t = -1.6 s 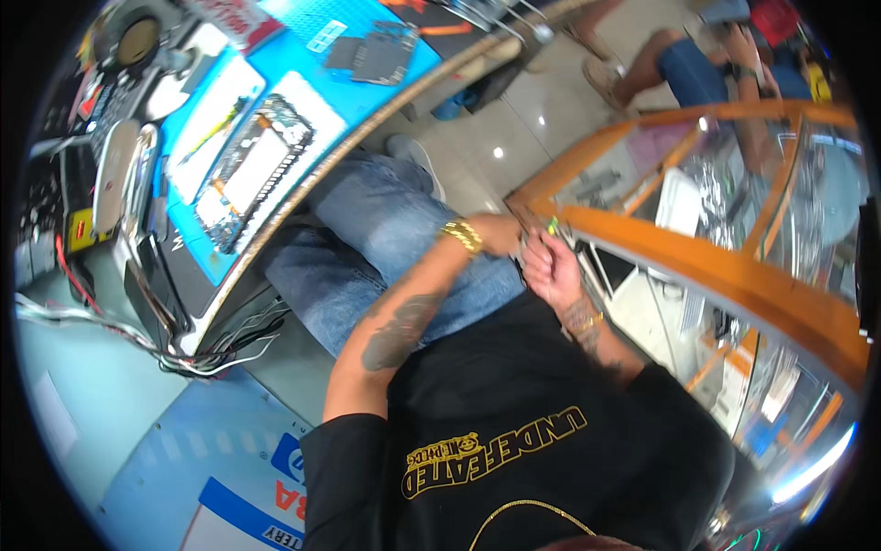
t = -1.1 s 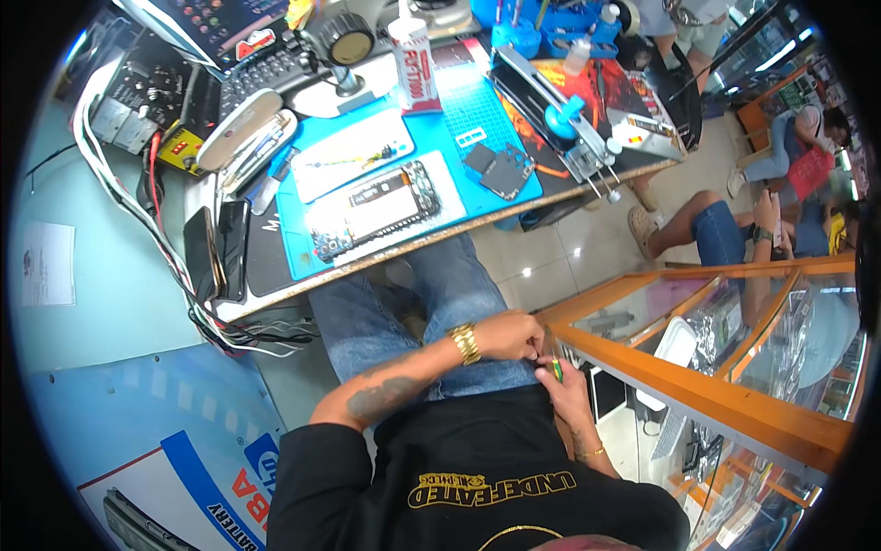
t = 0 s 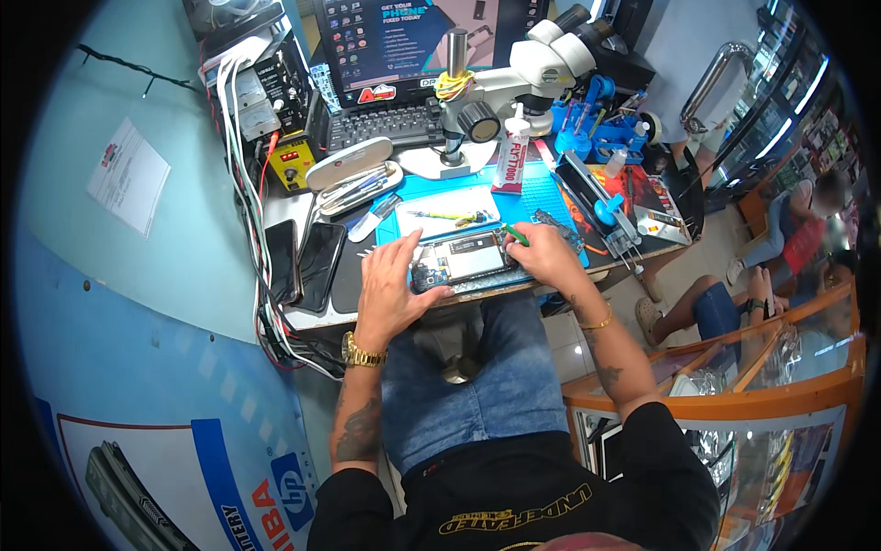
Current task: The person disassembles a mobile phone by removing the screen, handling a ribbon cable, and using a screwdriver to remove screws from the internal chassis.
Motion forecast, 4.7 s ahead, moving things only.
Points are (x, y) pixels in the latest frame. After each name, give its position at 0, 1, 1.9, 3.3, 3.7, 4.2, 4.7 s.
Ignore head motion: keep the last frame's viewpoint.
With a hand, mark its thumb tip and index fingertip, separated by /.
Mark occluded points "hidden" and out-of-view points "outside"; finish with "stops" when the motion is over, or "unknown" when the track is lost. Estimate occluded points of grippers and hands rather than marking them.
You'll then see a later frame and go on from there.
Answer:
green-handled blade tool: (516, 236) (504, 216) (437, 250) (434, 231) (432, 230) (434, 214) (452, 246)
left hand: (447, 294)/(419, 231) (451, 289)/(417, 224) (451, 293)/(413, 222) (454, 292)/(399, 216) stops
right hand: (511, 246)/(512, 242) (509, 241)/(510, 228) (452, 269)/(453, 263) (447, 251)/(447, 243) (445, 253)/(448, 243) (439, 238)/(444, 231) (454, 265)/(456, 246)

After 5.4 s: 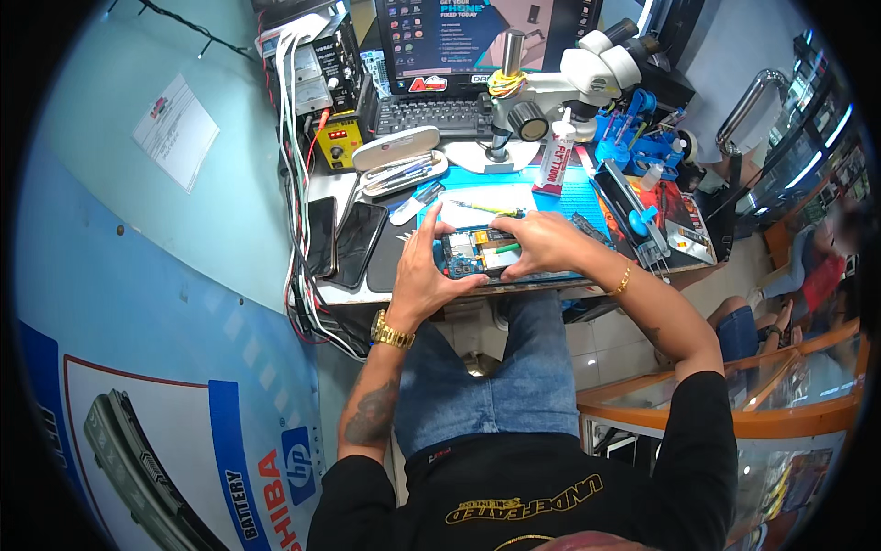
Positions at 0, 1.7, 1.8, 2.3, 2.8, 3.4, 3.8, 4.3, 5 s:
green-handled blade tool: (505, 249) (529, 225) (532, 227) (545, 224) (561, 217) (554, 211) (561, 209) (505, 185) (534, 261)
open phone chassis with battery: (493, 253) (496, 224) (497, 223) (510, 221) (533, 211) (533, 215) (534, 216) (497, 201) (500, 197)
phone screen with mint-green backing and ribbon cable: hidden (484, 238) (481, 234) (489, 233) (470, 230) (464, 218) (467, 216) (407, 243) (468, 249)
left hand: (481, 281)/(436, 199) (509, 254)/(465, 195) (511, 250)/(467, 196) (520, 248)/(448, 186) (504, 242)/(414, 180) (500, 230)/(447, 173) (502, 232)/(473, 175) (354, 212)/(407, 194) (421, 218)/(460, 208)
right hand: (509, 281)/(497, 226) (510, 269)/(494, 222) (510, 267)/(495, 221) (518, 266)/(506, 212) (526, 255)/(520, 210) (524, 264)/(524, 198) (534, 254)/(525, 201) (503, 229)/(518, 195) (513, 277)/(508, 279)

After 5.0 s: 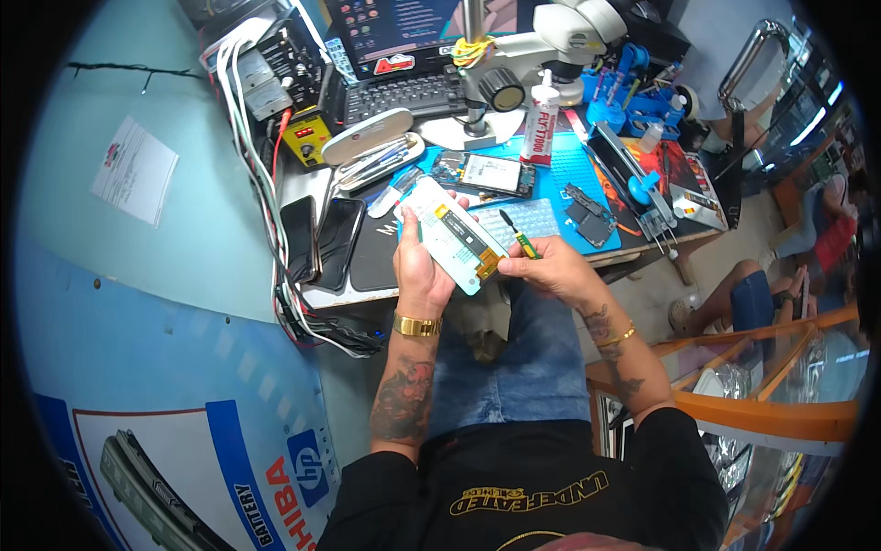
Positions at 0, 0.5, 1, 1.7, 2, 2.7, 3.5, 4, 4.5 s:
green-handled blade tool: (523, 241) (532, 255) (525, 258) (533, 273) (557, 274) (525, 276) (588, 187) stops
phone screen with mint-green backing and ribbon cable: (452, 234) (461, 219) (489, 246) (505, 247) (503, 238) (497, 229) stops
left hand: (399, 206)/(441, 190) (488, 257)/(468, 218) (495, 276)/(468, 220) (491, 288)/(473, 244) (475, 260)/(474, 227) (487, 272)/(473, 245) (474, 278)/(478, 243) stops
right hand: (501, 262)/(498, 263) (503, 265)/(508, 267) (498, 276)/(495, 268) (503, 294)/(499, 290) (529, 274)/(526, 274) (534, 258)/(526, 237) (698, 186)/(703, 184) (671, 209)/(683, 208) (677, 208)/(685, 205)

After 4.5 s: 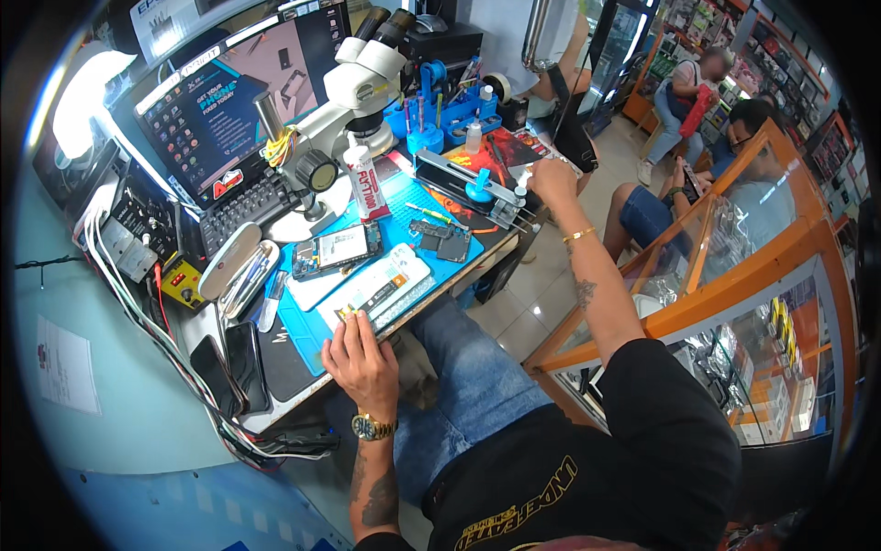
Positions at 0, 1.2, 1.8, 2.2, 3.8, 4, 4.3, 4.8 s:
right hand: (528, 184)/(535, 178) (501, 198)/(499, 193) (390, 314)/(383, 304) stops

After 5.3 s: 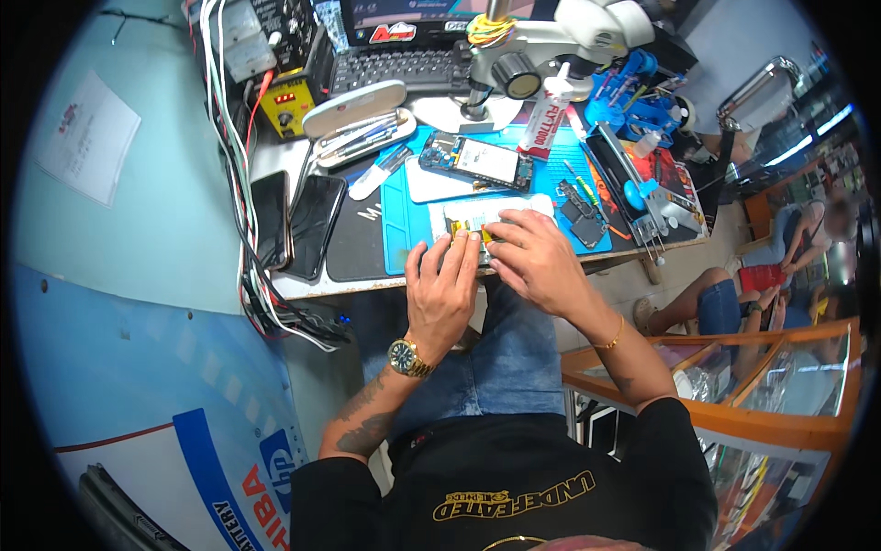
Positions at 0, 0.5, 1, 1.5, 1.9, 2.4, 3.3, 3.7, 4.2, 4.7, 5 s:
phone screen with mint-green backing and ribbon cable: (498, 222) (511, 223) (515, 241) (493, 323) (469, 358) (502, 327) (517, 270) (547, 274) (543, 261) (533, 281) (533, 289)
clear bubble wrap pouch: (489, 230) (489, 230) (489, 230) (489, 230) (489, 230) (489, 230) (471, 250) (463, 282) (463, 360) (469, 374) (472, 378)
small yellow tape strip with red tab: (486, 237) (487, 234) (491, 260) (497, 354) (488, 381) (505, 361) (519, 302) (541, 307) (534, 296) (524, 319) (521, 323)
left hand: (469, 275)/(475, 235) (480, 248)/(477, 198) (471, 277)/(488, 215) (474, 326)/(473, 292) (474, 342)/(476, 327) (471, 272)/(480, 258) (464, 298)/(467, 260) (481, 321)/(459, 242) (478, 365)/(445, 332) (459, 378)/(451, 363) (466, 384)/(448, 363)
right hand: (502, 259)/(500, 243) (520, 304)/(513, 295) (519, 273)/(502, 273) (507, 330)/(492, 322) (477, 359)/(465, 349) (503, 340)/(493, 326) (523, 278)/(512, 262) (561, 278)/(552, 254) (552, 269)/(556, 247) (541, 296)/(541, 272) (535, 304)/(535, 282)

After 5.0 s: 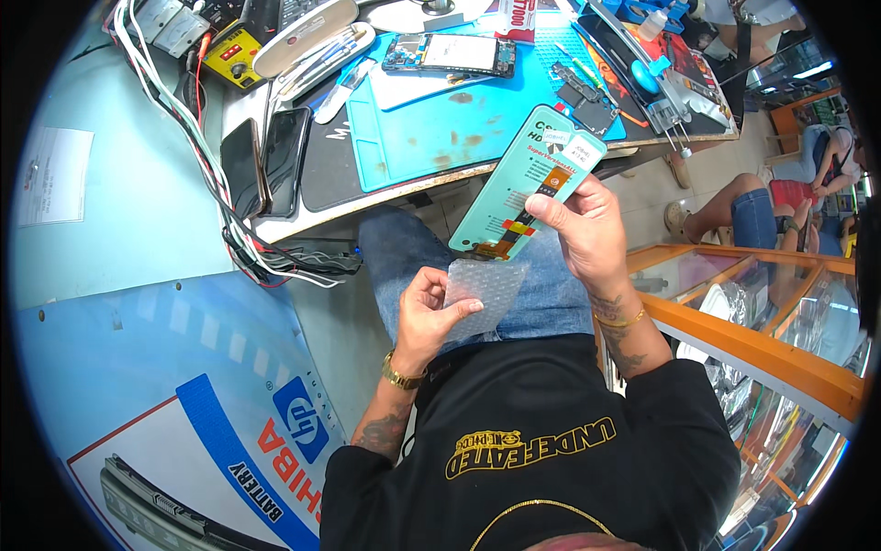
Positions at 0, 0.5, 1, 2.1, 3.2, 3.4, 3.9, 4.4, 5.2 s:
open phone chassis with battery: (449, 55) (449, 55) (449, 55) (449, 55) (449, 55) (449, 55) (449, 55) (449, 55) (436, 41)
phone screen with mint-green backing and ribbon cable: (527, 185) (499, 225) (496, 225) (532, 276) hidden hidden hidden hidden hidden
clear bubble wrap pouch: (482, 296) (484, 302) (495, 286) (534, 276) hidden hidden hidden hidden hidden
small yellow tape strip with red tab: (519, 227) (505, 257) (507, 248) hidden hidden hidden hidden hidden hidden
phone screen with silver backing: (706, 106) (706, 106) (706, 106) (706, 106) (706, 106) (706, 106) (685, 100) (703, 117) (699, 132)
left hand: (476, 305)/(455, 283) (478, 324)/(483, 269) (445, 268)/(527, 253) (524, 259)/(524, 233) (480, 285)/(486, 288) (486, 289)/(501, 290) (405, 270)/(413, 263) (454, 153)/(443, 115) (455, 80)/(454, 11)
right hand: (532, 203)/(529, 177) (506, 230)/(496, 212) (498, 218)/(489, 202) (545, 303)/(540, 273) (638, 382)/(641, 384) (666, 242)/(661, 234) (692, 126)/(687, 84) (695, 129)/(703, 103) (694, 132)/(704, 113)

